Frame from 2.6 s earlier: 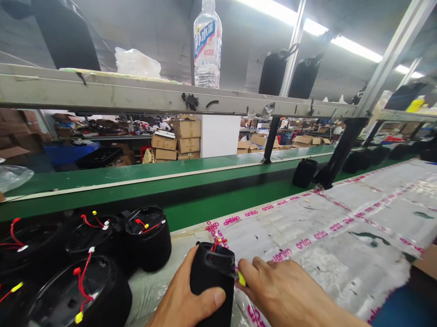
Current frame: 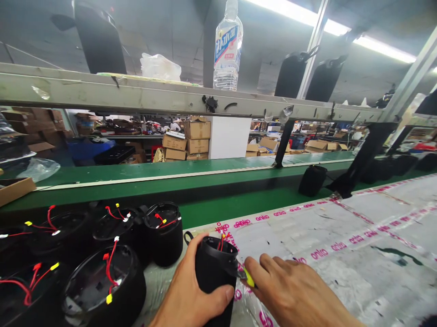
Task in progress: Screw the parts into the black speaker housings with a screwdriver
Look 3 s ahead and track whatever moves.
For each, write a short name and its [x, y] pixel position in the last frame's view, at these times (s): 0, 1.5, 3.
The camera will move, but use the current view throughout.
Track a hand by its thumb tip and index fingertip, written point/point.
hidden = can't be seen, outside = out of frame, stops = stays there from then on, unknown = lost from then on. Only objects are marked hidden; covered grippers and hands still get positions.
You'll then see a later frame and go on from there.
black speaker housing with red wires: [216, 275] [220, 278] [207, 273]
yellow and black hand tool: [249, 278] [253, 266] [232, 263]
left hand: [231, 284]/[216, 236] [231, 291]/[218, 240] [217, 252]/[195, 224]
right hand: [267, 281]/[253, 280] [251, 274]/[247, 271] [232, 267]/[235, 270]

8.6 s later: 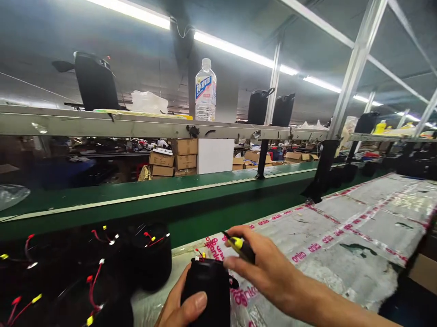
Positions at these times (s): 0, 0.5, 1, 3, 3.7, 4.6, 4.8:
yellow and black hand tool: [238, 244] [231, 292] [233, 295] [229, 295] [230, 296] [224, 290] [241, 272]
right hand: [227, 263]/[226, 247] [234, 304]/[232, 300] [233, 302]/[232, 297] [224, 307]/[233, 298] [227, 304]/[232, 300] [226, 304]/[230, 300] [231, 278]/[234, 285]

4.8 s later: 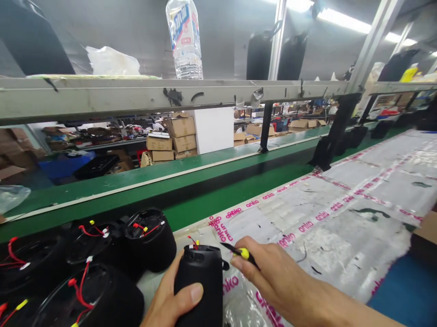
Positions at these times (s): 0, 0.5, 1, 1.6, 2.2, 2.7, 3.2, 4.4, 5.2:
black speaker housing with red wires: [200, 284] [199, 286] [201, 288] [200, 287] [200, 290] [205, 288] [209, 288] [201, 289] [201, 286]
yellow and black hand tool: [244, 253] [239, 278] [243, 270] [234, 279] [235, 280] [237, 285] [238, 282] [232, 282] [230, 282]
left hand: [196, 281]/[200, 247] [201, 283]/[202, 246] [195, 279]/[199, 246] [209, 296]/[193, 245] [208, 297]/[205, 249] [211, 299]/[194, 250] [218, 295]/[197, 250] [207, 294]/[189, 248] [207, 292]/[188, 249]
right hand: [234, 261]/[238, 267] [237, 289]/[238, 285] [241, 273]/[244, 278] [232, 283]/[232, 283] [232, 282]/[232, 283] [232, 283]/[239, 285] [239, 281]/[241, 285] [231, 285]/[231, 286] [235, 280]/[233, 284]

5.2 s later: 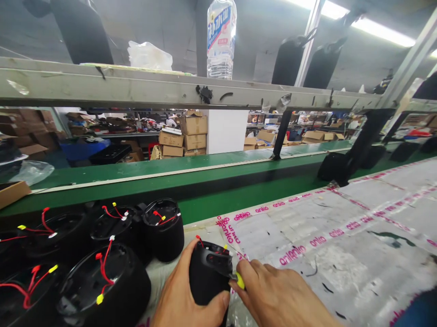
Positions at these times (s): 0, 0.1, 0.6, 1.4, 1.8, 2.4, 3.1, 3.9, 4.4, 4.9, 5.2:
black speaker housing with red wires: [210, 279] [210, 278] [208, 279] [208, 281] [206, 284] [206, 277] [205, 280] [203, 285] [202, 282] [198, 278] [198, 279]
yellow and black hand tool: [239, 281] [237, 279] [252, 282] [236, 273] [236, 272] [234, 275] [231, 270] [241, 274] [239, 275] [230, 274] [231, 274]
left hand: [217, 285]/[198, 241] [217, 285]/[198, 240] [220, 281]/[202, 238] [221, 284]/[214, 243] [222, 285]/[214, 248] [218, 279]/[202, 245] [218, 277]/[205, 245] [212, 288]/[213, 244] [218, 283]/[209, 240] [214, 279]/[204, 239] [213, 279]/[204, 239]
right hand: [243, 280]/[242, 283] [244, 280]/[241, 282] [242, 281]/[235, 281] [235, 278]/[234, 278] [235, 277]/[238, 278] [246, 278]/[239, 279] [239, 279]/[234, 282] [235, 274]/[237, 280] [235, 276]/[241, 279] [228, 277]/[230, 279] [230, 277]/[232, 280]

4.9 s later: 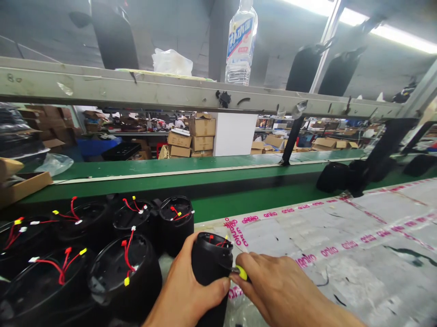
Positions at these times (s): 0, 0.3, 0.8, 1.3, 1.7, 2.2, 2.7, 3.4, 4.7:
yellow and black hand tool: [241, 272] [242, 273] [240, 272] [237, 269] [240, 269] [236, 277] [240, 273] [231, 271] [239, 272]
left hand: [228, 274]/[217, 236] [227, 275]/[217, 236] [217, 273]/[207, 232] [216, 272]/[208, 233] [217, 276]/[211, 236] [216, 274]/[211, 235] [217, 274]/[212, 235] [218, 268]/[211, 233] [221, 275]/[213, 235]
right hand: [239, 275]/[241, 277] [240, 276]/[243, 278] [260, 279]/[244, 277] [254, 277]/[244, 277] [249, 276]/[245, 281] [244, 277]/[239, 278] [239, 271]/[242, 276] [243, 275]/[235, 275] [238, 271]/[241, 278]

